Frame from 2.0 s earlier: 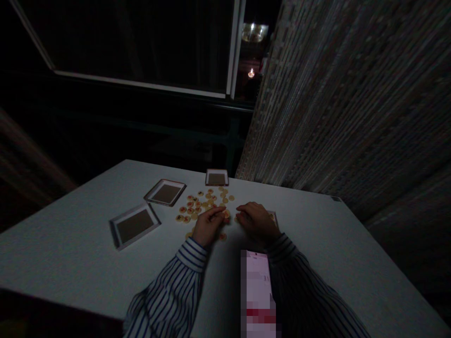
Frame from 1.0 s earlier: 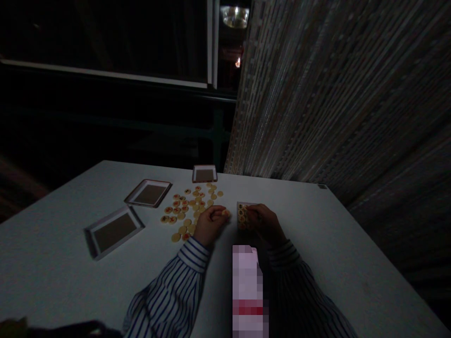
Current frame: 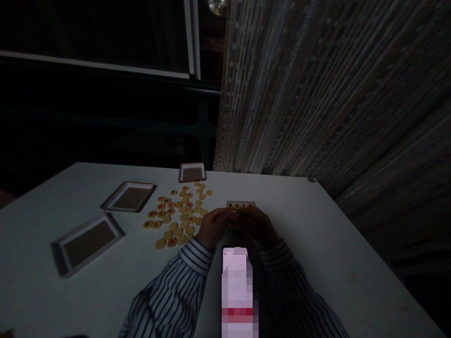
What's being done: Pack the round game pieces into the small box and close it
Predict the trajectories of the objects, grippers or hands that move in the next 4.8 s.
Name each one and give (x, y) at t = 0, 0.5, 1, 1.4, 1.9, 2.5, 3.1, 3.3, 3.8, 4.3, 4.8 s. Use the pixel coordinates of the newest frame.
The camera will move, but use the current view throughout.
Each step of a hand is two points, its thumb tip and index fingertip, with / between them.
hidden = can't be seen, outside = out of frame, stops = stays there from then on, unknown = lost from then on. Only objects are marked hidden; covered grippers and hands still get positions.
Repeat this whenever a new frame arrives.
left hand: (231, 213)/(232, 212) (232, 214)/(234, 213) (229, 213)/(232, 213) (228, 218)/(230, 213) (228, 223)/(231, 215) stops

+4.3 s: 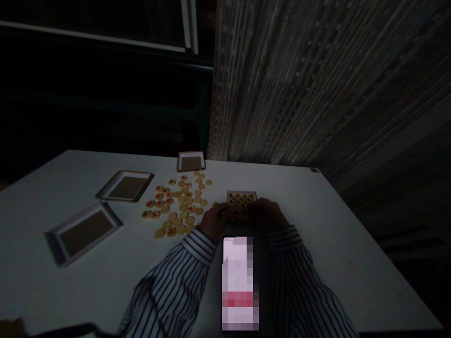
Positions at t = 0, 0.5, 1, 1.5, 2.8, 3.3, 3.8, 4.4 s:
right hand: (251, 208)/(250, 208) (251, 208)/(250, 209) (250, 208)/(251, 211) (251, 208)/(252, 211) (264, 203)/(261, 201) (259, 206)/(255, 209) (258, 206)/(254, 208) (259, 206)/(254, 205)

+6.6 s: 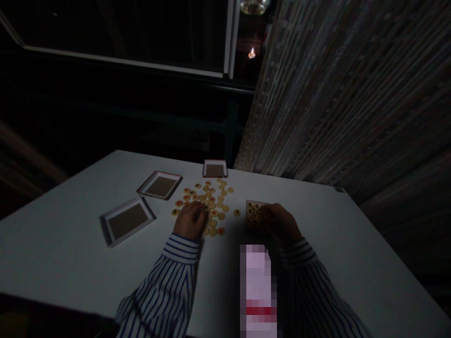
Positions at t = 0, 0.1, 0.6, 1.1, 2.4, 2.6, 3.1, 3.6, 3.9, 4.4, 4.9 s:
round yellow game piece with red marking: hidden hidden hidden hidden (216, 212) (216, 212) (216, 214) (216, 212) (221, 209) (234, 200) (249, 189)
left hand: (205, 210)/(206, 206) (204, 211)/(206, 207) (203, 211)/(207, 208) (203, 211)/(208, 208) (209, 210)/(210, 207) (213, 211)/(213, 209) (215, 212)/(216, 209) (215, 209)/(215, 207) (225, 211)/(221, 203) (240, 201)/(237, 195) (250, 184)/(250, 183)
right hand: (264, 211)/(261, 209) (253, 212)/(251, 212) (220, 215)/(221, 211) (215, 216)/(217, 210) (216, 215)/(219, 209) (216, 216)/(219, 209) (222, 216)/(224, 209) (244, 207)/(243, 200) (253, 207)/(250, 199) (262, 207)/(258, 198) (267, 207)/(262, 198)

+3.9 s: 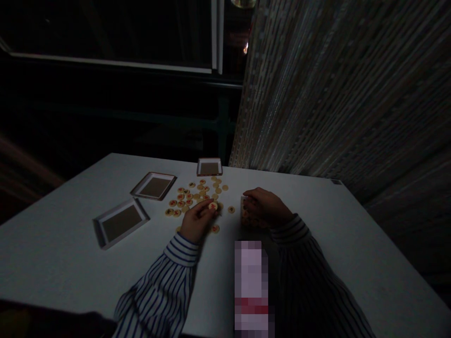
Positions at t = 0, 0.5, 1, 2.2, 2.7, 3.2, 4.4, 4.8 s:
round yellow game piece with red marking: (213, 207) (226, 197) (241, 185) (263, 193) (262, 195) hidden hidden hidden
left hand: (217, 208)/(214, 200) (232, 198)/(229, 192) (241, 180)/(242, 179) (264, 190)/(264, 191) (262, 194)/(262, 193) (255, 195)/(256, 193) (244, 203)/(247, 200) (244, 205)/(248, 201)
right hand: (246, 203)/(243, 196) (254, 203)/(251, 194) (259, 202)/(255, 194) (265, 199)/(262, 192) (264, 201)/(260, 194) (266, 202)/(265, 199) (274, 213)/(272, 210) (274, 216)/(270, 211)

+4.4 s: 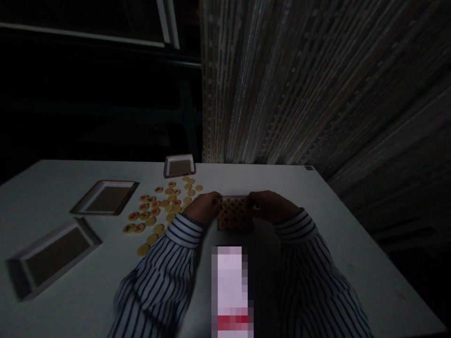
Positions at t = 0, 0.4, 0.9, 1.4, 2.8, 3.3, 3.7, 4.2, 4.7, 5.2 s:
left hand: (219, 204)/(223, 199) (219, 206)/(224, 200) (220, 207)/(225, 204) (220, 209)/(225, 206) stops

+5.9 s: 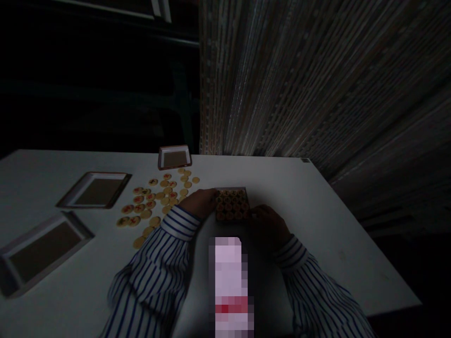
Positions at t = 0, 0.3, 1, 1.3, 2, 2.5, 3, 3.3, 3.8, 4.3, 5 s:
left hand: (216, 202)/(218, 199) (215, 203)/(218, 199) (216, 200)/(219, 194) (218, 205)/(221, 197) (223, 220)/(223, 207) (218, 220)/(219, 208) (184, 199)/(186, 193) (166, 191)/(168, 186) (165, 202)/(165, 194) (169, 205)/(167, 195) (168, 206)/(166, 194)
right hand: (250, 217)/(247, 217) (250, 216)/(247, 216) (255, 213)/(251, 206) (254, 214)/(249, 207) (253, 215)/(247, 207) (257, 212)/(253, 204) (259, 208)/(256, 202) (252, 205)/(249, 199) (216, 191)/(214, 188) (187, 189)/(186, 188) (173, 194)/(175, 192)

